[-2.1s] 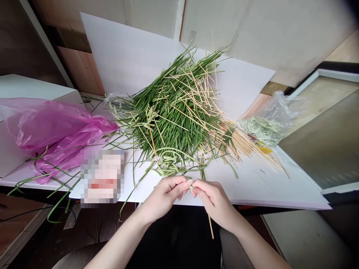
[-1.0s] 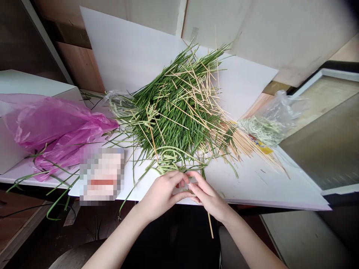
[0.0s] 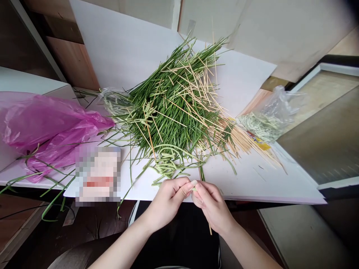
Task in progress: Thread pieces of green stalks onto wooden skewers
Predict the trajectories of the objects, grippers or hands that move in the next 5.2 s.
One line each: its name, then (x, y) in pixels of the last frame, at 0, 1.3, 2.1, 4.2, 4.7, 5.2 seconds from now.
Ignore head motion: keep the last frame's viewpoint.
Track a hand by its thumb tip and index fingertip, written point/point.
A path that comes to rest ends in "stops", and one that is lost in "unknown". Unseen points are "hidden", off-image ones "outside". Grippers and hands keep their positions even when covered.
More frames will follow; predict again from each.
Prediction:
long green stalk: (168, 146) (170, 146) (173, 137) (284, 159) (260, 174) (226, 184)
left hand: (197, 182)/(189, 200) (158, 161)/(160, 159) (158, 160)/(158, 158) (187, 190)/(191, 191) (168, 177)/(170, 177) (172, 179)/(174, 181)
right hand: (196, 181)/(201, 199) (184, 158)/(183, 159) (189, 141)/(189, 145) unknown

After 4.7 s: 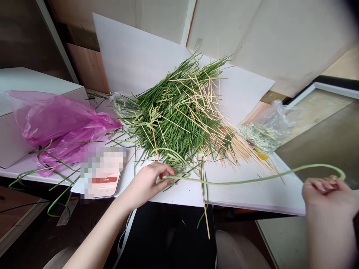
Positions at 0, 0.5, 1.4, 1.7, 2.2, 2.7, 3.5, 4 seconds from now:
long green stalk: (258, 179) (226, 189) (233, 184) (232, 186) (234, 186) (245, 187) (234, 183) (233, 181)
left hand: (172, 178)/(174, 179) (176, 181)/(177, 183) (184, 187)/(188, 174) (188, 187)/(185, 190) (195, 184)/(180, 198) (208, 207)/(185, 222) (178, 176)/(181, 173) (181, 181)/(179, 183)
right hand: (334, 169)/(334, 180) (278, 177)/(274, 180) (195, 185)/(194, 190) (189, 182)/(191, 195) (193, 187)/(192, 196) (209, 196)/(206, 197) (181, 186)/(180, 179) (184, 187)/(186, 183)

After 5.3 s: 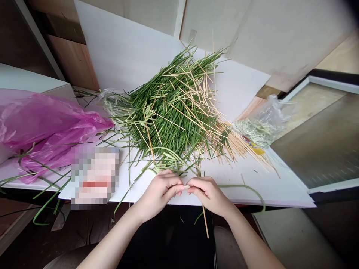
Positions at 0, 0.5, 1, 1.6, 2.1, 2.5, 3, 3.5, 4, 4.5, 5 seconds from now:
long green stalk: (231, 186) (235, 186) (256, 197) (231, 184) (229, 184) (233, 188) (237, 190) (233, 210) (236, 186) (235, 189) (236, 191)
left hand: (189, 185)/(180, 198) (193, 183)/(181, 201) (218, 211)/(208, 244) (172, 166)/(175, 162) (182, 178)/(180, 180) (186, 185)/(183, 184) (193, 180)/(189, 198) (174, 164)/(168, 181) (177, 172)/(179, 171) (192, 188)/(187, 180) (187, 184)/(185, 185)
right hand: (187, 186)/(192, 197) (194, 189)/(191, 189) (214, 173)/(210, 172) (180, 183)/(176, 166) (181, 181)/(177, 168) (188, 178)/(192, 191) (193, 182)/(195, 198) (213, 181)/(210, 184) (184, 188)/(180, 186) (187, 191)/(190, 188) (184, 191)/(187, 191)

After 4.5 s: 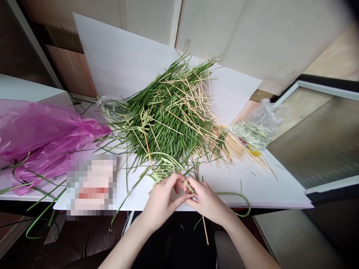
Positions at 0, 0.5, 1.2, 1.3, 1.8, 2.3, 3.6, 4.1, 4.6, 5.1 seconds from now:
long green stalk: (233, 194) (234, 196) (189, 203) (193, 213) (193, 214) (209, 211) (197, 223) (193, 215) (207, 211) (197, 226)
left hand: (190, 194)/(186, 185) (185, 189)/(183, 191) (188, 196)/(188, 201) (189, 196)/(188, 202) (200, 198)/(187, 218) (180, 180)/(180, 181) (195, 209)/(191, 209) (203, 194)/(188, 216) (184, 179)/(170, 200) (185, 186)/(185, 184)
right hand: (185, 197)/(188, 194) (183, 197)/(186, 196) (189, 191)/(197, 207) (189, 191)/(197, 208) (198, 202)/(197, 218) (206, 194)/(206, 206) (190, 197)/(203, 213) (200, 207)/(208, 228) (208, 202)/(204, 206) (194, 203)/(185, 195)

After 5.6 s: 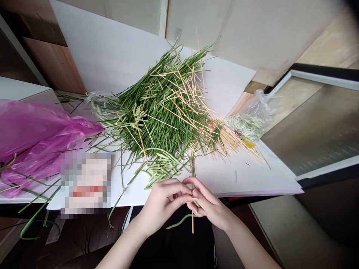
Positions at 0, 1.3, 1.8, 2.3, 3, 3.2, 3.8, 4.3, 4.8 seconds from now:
long green stalk: (188, 215) (191, 219) (197, 204) (192, 207) (201, 222) (199, 212) (199, 204) (217, 204) (193, 211)
left hand: (195, 196)/(195, 200) (199, 208)/(192, 217) (197, 188)/(181, 208) (176, 177)/(177, 167) (192, 195)/(189, 199) (198, 204)/(193, 201) (202, 191)/(195, 214) (188, 180)/(171, 199) (186, 187)/(184, 184)
right hand: (192, 188)/(181, 188) (199, 202)/(201, 225) (204, 204)/(200, 212) (190, 207)/(187, 211) (196, 197)/(202, 215) (197, 193)/(205, 212) (201, 198)/(204, 217) (215, 202)/(210, 205) (195, 198)/(186, 194)

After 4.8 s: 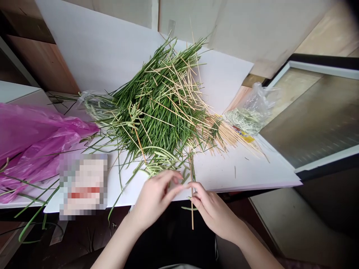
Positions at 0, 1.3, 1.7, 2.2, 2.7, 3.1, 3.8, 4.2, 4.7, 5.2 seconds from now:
long green stalk: (192, 208) (197, 219) (204, 196) (195, 201) (202, 214) (203, 222) (232, 188) (196, 200) (196, 206) (198, 215)
left hand: (184, 185)/(182, 182) (196, 186)/(185, 208) (172, 170)/(170, 181) (193, 198)/(188, 193) (184, 186)/(180, 193) (196, 197)/(192, 210) (170, 167)/(160, 187) (171, 174)/(172, 163) (194, 201)/(193, 202) (189, 197)/(186, 203)
right hand: (194, 196)/(185, 191) (193, 197)/(196, 214) (204, 193)/(208, 206) (193, 190)/(188, 190) (191, 191)/(194, 208) (191, 192)/(200, 210) (220, 187)/(222, 194) (200, 198)/(191, 196) (191, 188)/(182, 185) (190, 189)/(198, 202)

